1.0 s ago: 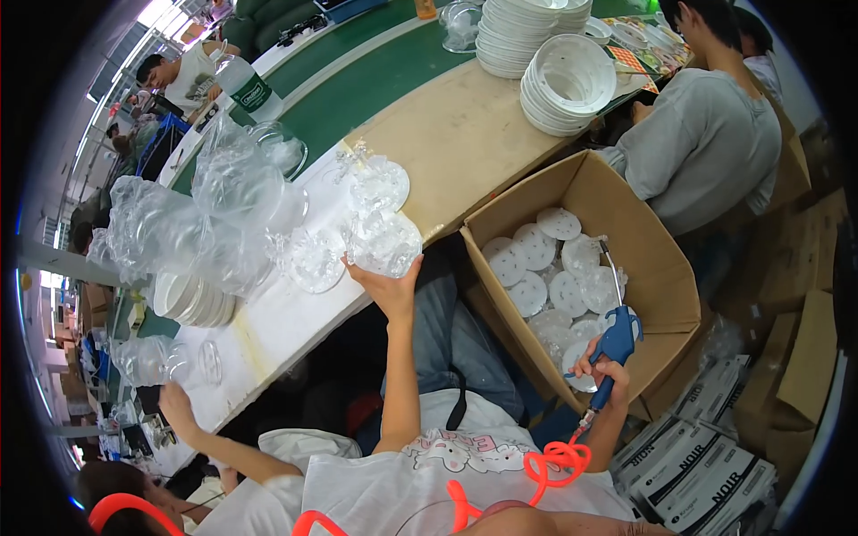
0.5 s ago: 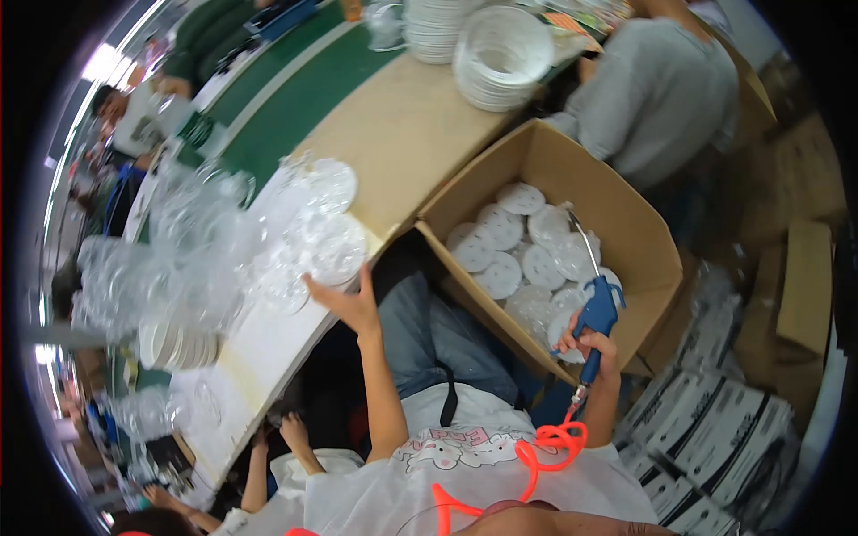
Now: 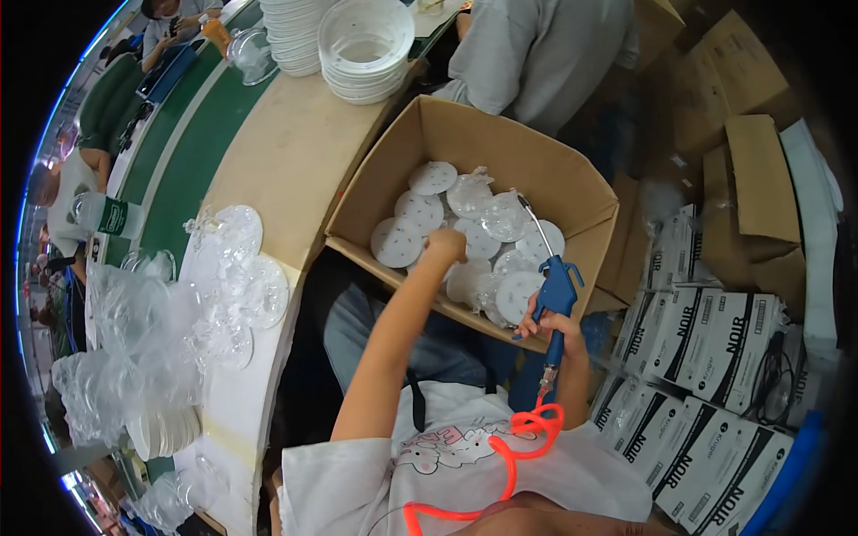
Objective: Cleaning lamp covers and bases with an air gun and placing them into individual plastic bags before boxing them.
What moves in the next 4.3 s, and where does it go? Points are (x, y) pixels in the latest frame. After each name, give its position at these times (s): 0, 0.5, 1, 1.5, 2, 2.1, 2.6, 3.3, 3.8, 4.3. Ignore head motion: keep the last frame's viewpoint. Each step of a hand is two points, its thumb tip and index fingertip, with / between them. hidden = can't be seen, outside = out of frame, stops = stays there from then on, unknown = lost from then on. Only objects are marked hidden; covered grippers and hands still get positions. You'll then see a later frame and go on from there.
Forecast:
blue air gun with orange hose: (556, 292) (583, 307) (582, 305) (600, 310) (596, 303) (599, 302) (536, 289) (490, 282) (491, 296) (506, 279)
white lamp base with clear ornament: (519, 296) (519, 296) (522, 291) (528, 270) (487, 235) (470, 213) (445, 166) (419, 177) (419, 187) (421, 188)
left hand: (460, 262)/(454, 249) (494, 273)/(493, 257) (522, 333)/(537, 293) (519, 295)/(528, 267) (462, 238)/(466, 225) (450, 219)/(450, 204) (411, 176)/(423, 158) (391, 173)/(408, 162) (406, 177)/(411, 172) (418, 192)/(413, 176)
right hand: (547, 323)/(531, 308) (572, 331)/(559, 315) (571, 328)/(558, 314) (583, 335)/(570, 315) (581, 330)/(569, 309) (583, 329)/(570, 308) (526, 327)/(512, 310) (487, 313)/(482, 309) (489, 325)/(485, 323) (504, 312)/(502, 311)

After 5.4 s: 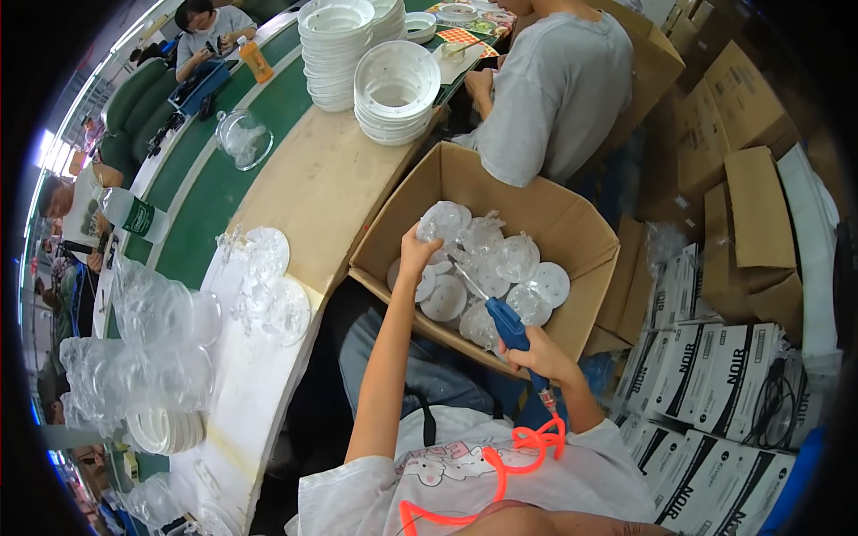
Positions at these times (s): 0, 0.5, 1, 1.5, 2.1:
blue air gun with orange hose: (507, 324) (527, 303) (529, 330) (508, 332) (495, 337)
left hand: (442, 242)/(439, 223) (440, 243)/(434, 221) (431, 238)/(427, 221) (427, 234)/(424, 219) (423, 234)/(421, 221)
right hand: (509, 355)/(506, 353) (522, 332)/(519, 329) (525, 361)/(519, 356) (505, 360)/(503, 359) (495, 365)/(494, 366)

